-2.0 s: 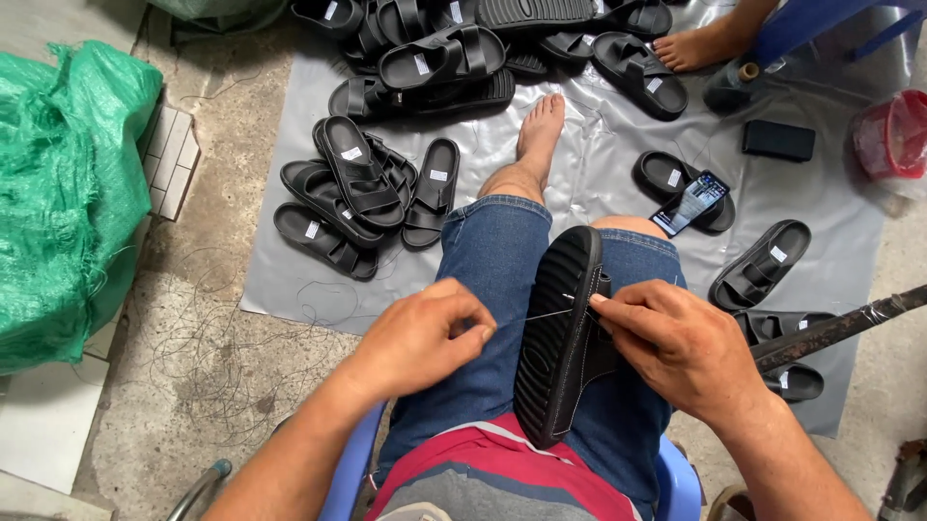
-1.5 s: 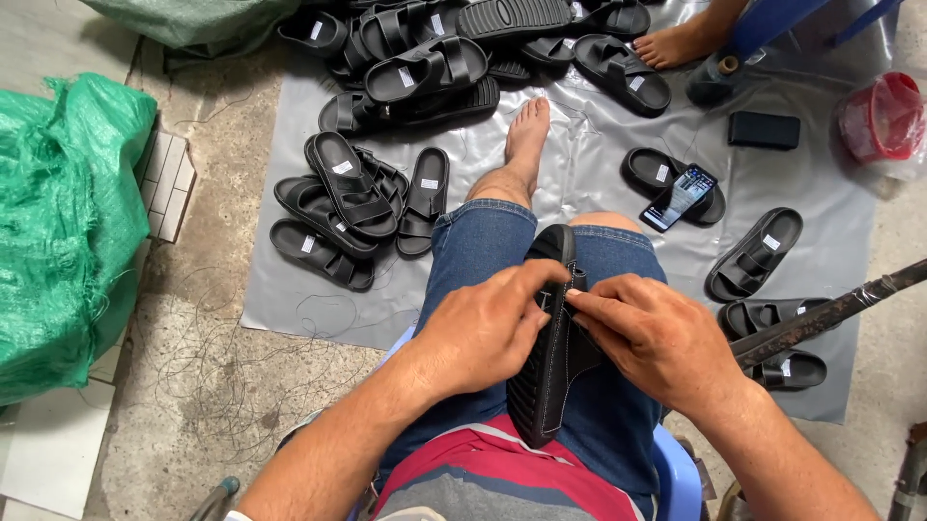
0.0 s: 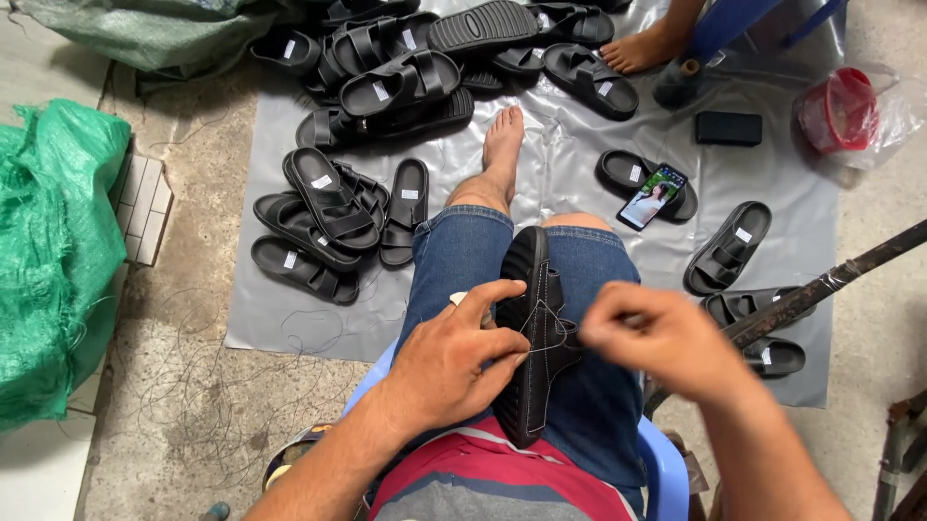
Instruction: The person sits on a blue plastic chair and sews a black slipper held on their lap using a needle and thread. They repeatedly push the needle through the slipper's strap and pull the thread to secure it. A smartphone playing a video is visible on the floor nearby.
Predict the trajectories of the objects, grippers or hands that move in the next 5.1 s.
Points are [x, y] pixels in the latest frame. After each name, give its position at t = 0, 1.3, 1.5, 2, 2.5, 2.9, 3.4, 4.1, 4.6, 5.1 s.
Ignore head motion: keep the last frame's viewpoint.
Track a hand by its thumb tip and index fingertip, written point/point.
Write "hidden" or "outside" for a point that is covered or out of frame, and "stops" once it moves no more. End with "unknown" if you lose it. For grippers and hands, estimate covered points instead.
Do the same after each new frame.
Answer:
sewing awl needle: [623, 320] [574, 294] [551, 290] [547, 294] [540, 291] [536, 287] [540, 289] [590, 279] [593, 287] [611, 274]
thin sewing thread: [547, 327] [502, 301] hidden hidden hidden [424, 318] [480, 310] [555, 298] [559, 285] [556, 287]
left hand: [519, 360]/[523, 354] [409, 252]/[413, 269] [508, 312]/[494, 256] [535, 333]/[521, 297] [524, 331]/[518, 300] [527, 332]/[524, 296] [505, 322]/[522, 315] [553, 317]/[552, 267] [542, 294]/[548, 282] [554, 298]/[555, 277]
right hand: [586, 330]/[592, 338] [607, 322]/[574, 285] [595, 310]/[550, 287] [594, 306]/[545, 285] [570, 303]/[536, 284] [552, 295]/[544, 281] [563, 306]/[544, 286] [647, 316]/[596, 270] [571, 292]/[563, 259] [567, 282]/[568, 272]

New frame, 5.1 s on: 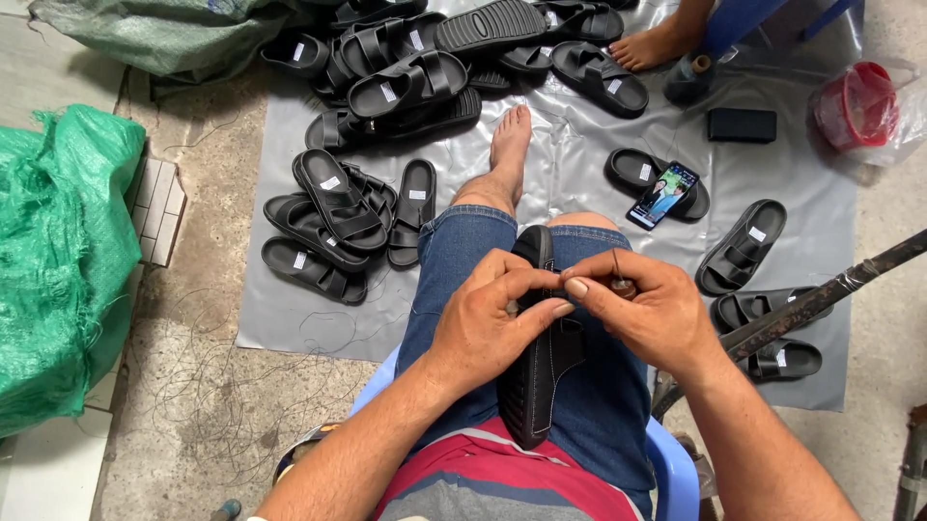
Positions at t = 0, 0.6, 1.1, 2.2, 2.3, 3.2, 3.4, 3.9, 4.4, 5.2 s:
sewing awl needle: [618, 275] [569, 303] [721, 252] [566, 292] [569, 289] [568, 284] [556, 284] stops
thin sewing thread: [562, 288] [558, 294] [561, 317] hidden hidden [579, 323] [573, 318] [570, 319] [551, 309] [517, 291]
left hand: [560, 300]/[561, 278] [540, 308]/[544, 297] [531, 333]/[533, 317] [516, 306]/[537, 283] [511, 308]/[533, 281] [545, 327]/[527, 283] [542, 325]/[528, 290] [540, 327]/[527, 290] [543, 322]/[536, 291] [491, 316]/[502, 313]
right hand: [573, 284]/[575, 273] [572, 297]/[573, 306] [659, 274]/[660, 259] [566, 287]/[558, 281] [566, 288]/[559, 282] [617, 299]/[572, 276] [602, 300]/[558, 279] [606, 298]/[553, 276] [581, 291]/[551, 275] [586, 297]/[560, 277]

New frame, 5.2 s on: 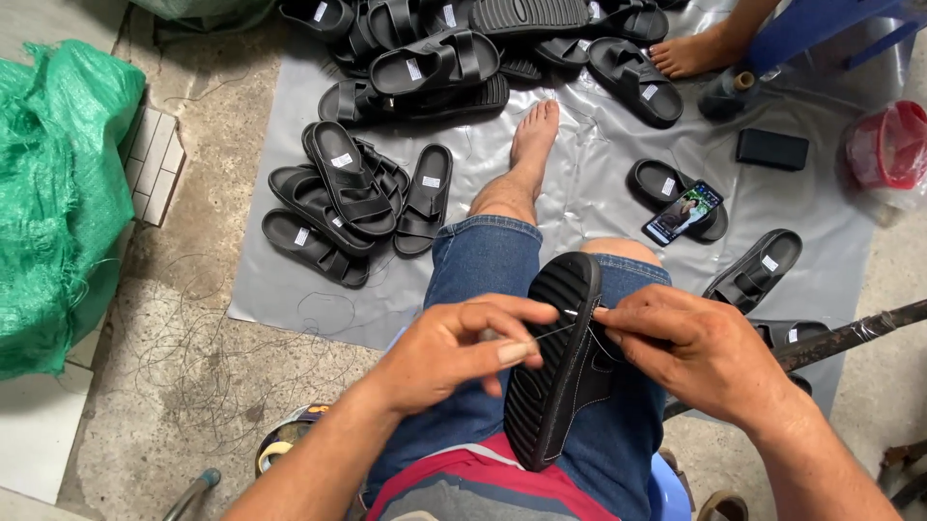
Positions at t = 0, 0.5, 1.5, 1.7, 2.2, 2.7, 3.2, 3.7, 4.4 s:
black slipper with white stitching: [558, 362] [566, 370] [577, 379] [570, 377] [569, 377] [570, 373] [566, 375] [569, 371] [572, 369]
sewing awl needle: [591, 316] [593, 320] [603, 338] [639, 361] [609, 324] [618, 315] [631, 311] [590, 313] [589, 314]
thin sewing thread: [553, 333] [593, 337] [589, 339] [584, 367] [601, 348] [604, 340] [606, 332] hidden hidden
left hand: [523, 356]/[535, 355] [545, 338]/[600, 292] [575, 364]/[582, 354] [570, 371]/[576, 361] [528, 341]/[542, 311] [568, 377]/[572, 306] [441, 270]/[454, 269] [575, 362]/[561, 321] [571, 354]/[569, 326]
right hand: [619, 340]/[594, 316] [614, 341]/[589, 310] [597, 348]/[612, 353] [606, 367]/[614, 370] [608, 334]/[612, 322] [605, 317]/[601, 314] [647, 337]/[625, 298] [642, 335]/[593, 308] [623, 340]/[589, 305]

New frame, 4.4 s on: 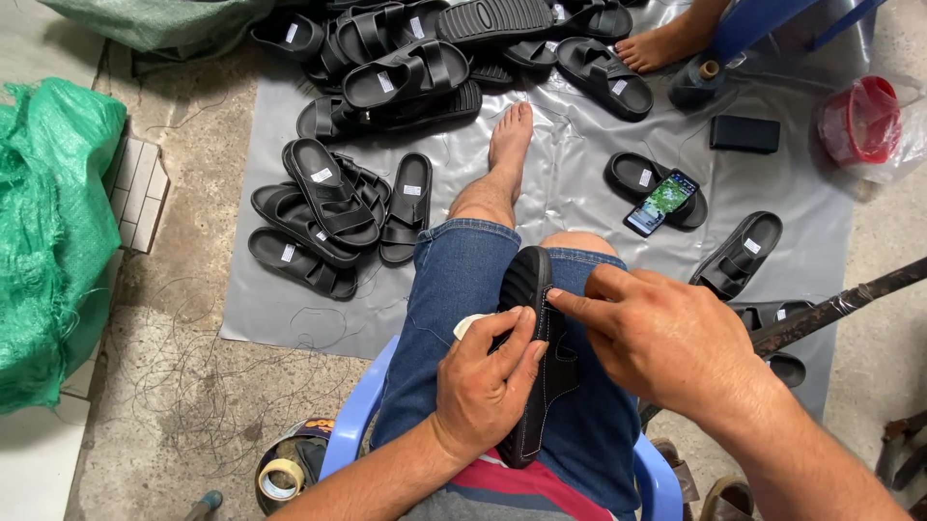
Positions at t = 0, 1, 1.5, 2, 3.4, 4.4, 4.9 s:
sewing awl needle: [553, 302] [541, 299] [552, 300] [560, 295] [638, 312] [635, 234] [586, 290]
thin sewing thread: hidden hidden hidden hidden [562, 328] [567, 292] hidden
left hand: [537, 343]/[532, 315] [513, 350]/[514, 317] [515, 319]/[526, 308] [504, 315]/[555, 275] [523, 367]/[532, 346] [504, 321]/[529, 290] [524, 342]/[509, 285]
right hand: [587, 326]/[553, 294] [557, 312]/[547, 292] [575, 318]/[550, 293] [610, 334]/[569, 286] [600, 319]/[602, 327] [599, 264]/[598, 273] [631, 316]/[587, 280]

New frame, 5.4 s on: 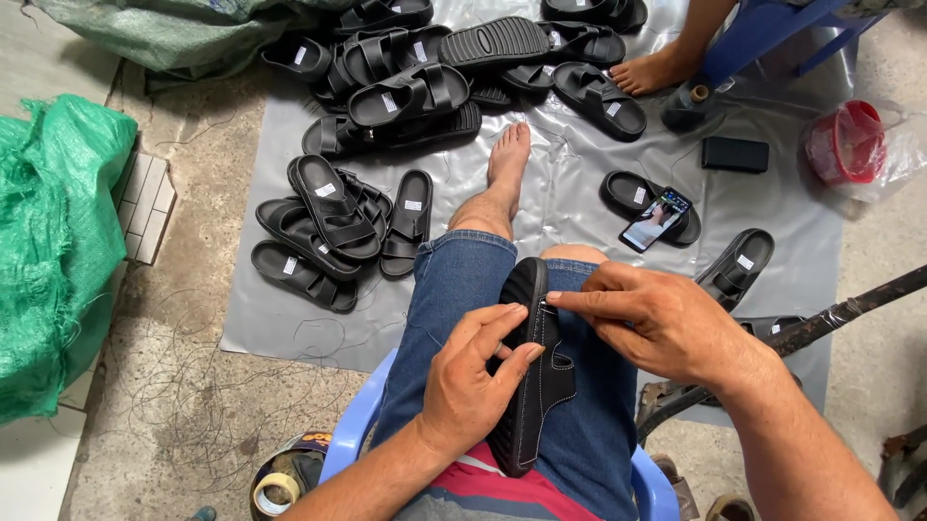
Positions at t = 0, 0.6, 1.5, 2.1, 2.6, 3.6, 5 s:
sewing awl needle: [549, 304] [550, 303] [545, 301] [551, 299] [614, 280] [628, 316] [555, 288]
thin sewing thread: hidden hidden [523, 315] [521, 295] [526, 299] [537, 306] hidden
left hand: [533, 349]/[522, 313] [535, 343]/[532, 315] [503, 340]/[509, 322] [506, 310]/[503, 282] [518, 316]/[549, 276] [520, 337]/[531, 289] [537, 359]/[515, 290]
right hand: [602, 322]/[547, 297] [588, 311]/[551, 295] [567, 312]/[552, 292] [570, 319]/[551, 290] [651, 323]/[600, 274] [584, 325]/[581, 319] [598, 302]/[556, 288]

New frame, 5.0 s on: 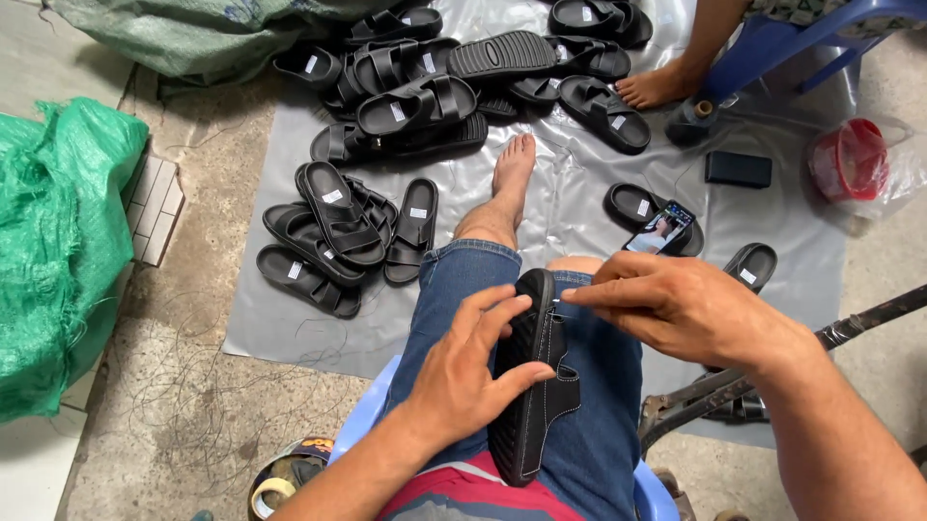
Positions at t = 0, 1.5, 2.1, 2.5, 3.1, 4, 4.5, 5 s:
sewing awl needle: [562, 301] [556, 306] [564, 312] [559, 310] [559, 307] [596, 309] [613, 318] [609, 231]
thin sewing thread: hidden hidden [519, 328] [536, 316] [550, 317] [573, 320] [562, 328] hidden
left hand: [542, 371]/[522, 302] [545, 358]/[542, 323] [478, 347]/[487, 345] [519, 320]/[523, 308] [527, 318]/[562, 276] [552, 327]/[558, 316] [534, 335]/[547, 297] [495, 414]/[524, 425]
right hand: [604, 316]/[563, 301] [570, 306]/[560, 304] [587, 320]/[566, 302] [583, 322]/[562, 302] [595, 328]/[560, 300] [587, 301]/[588, 317] [577, 334]/[588, 336] [588, 259]/[591, 274]

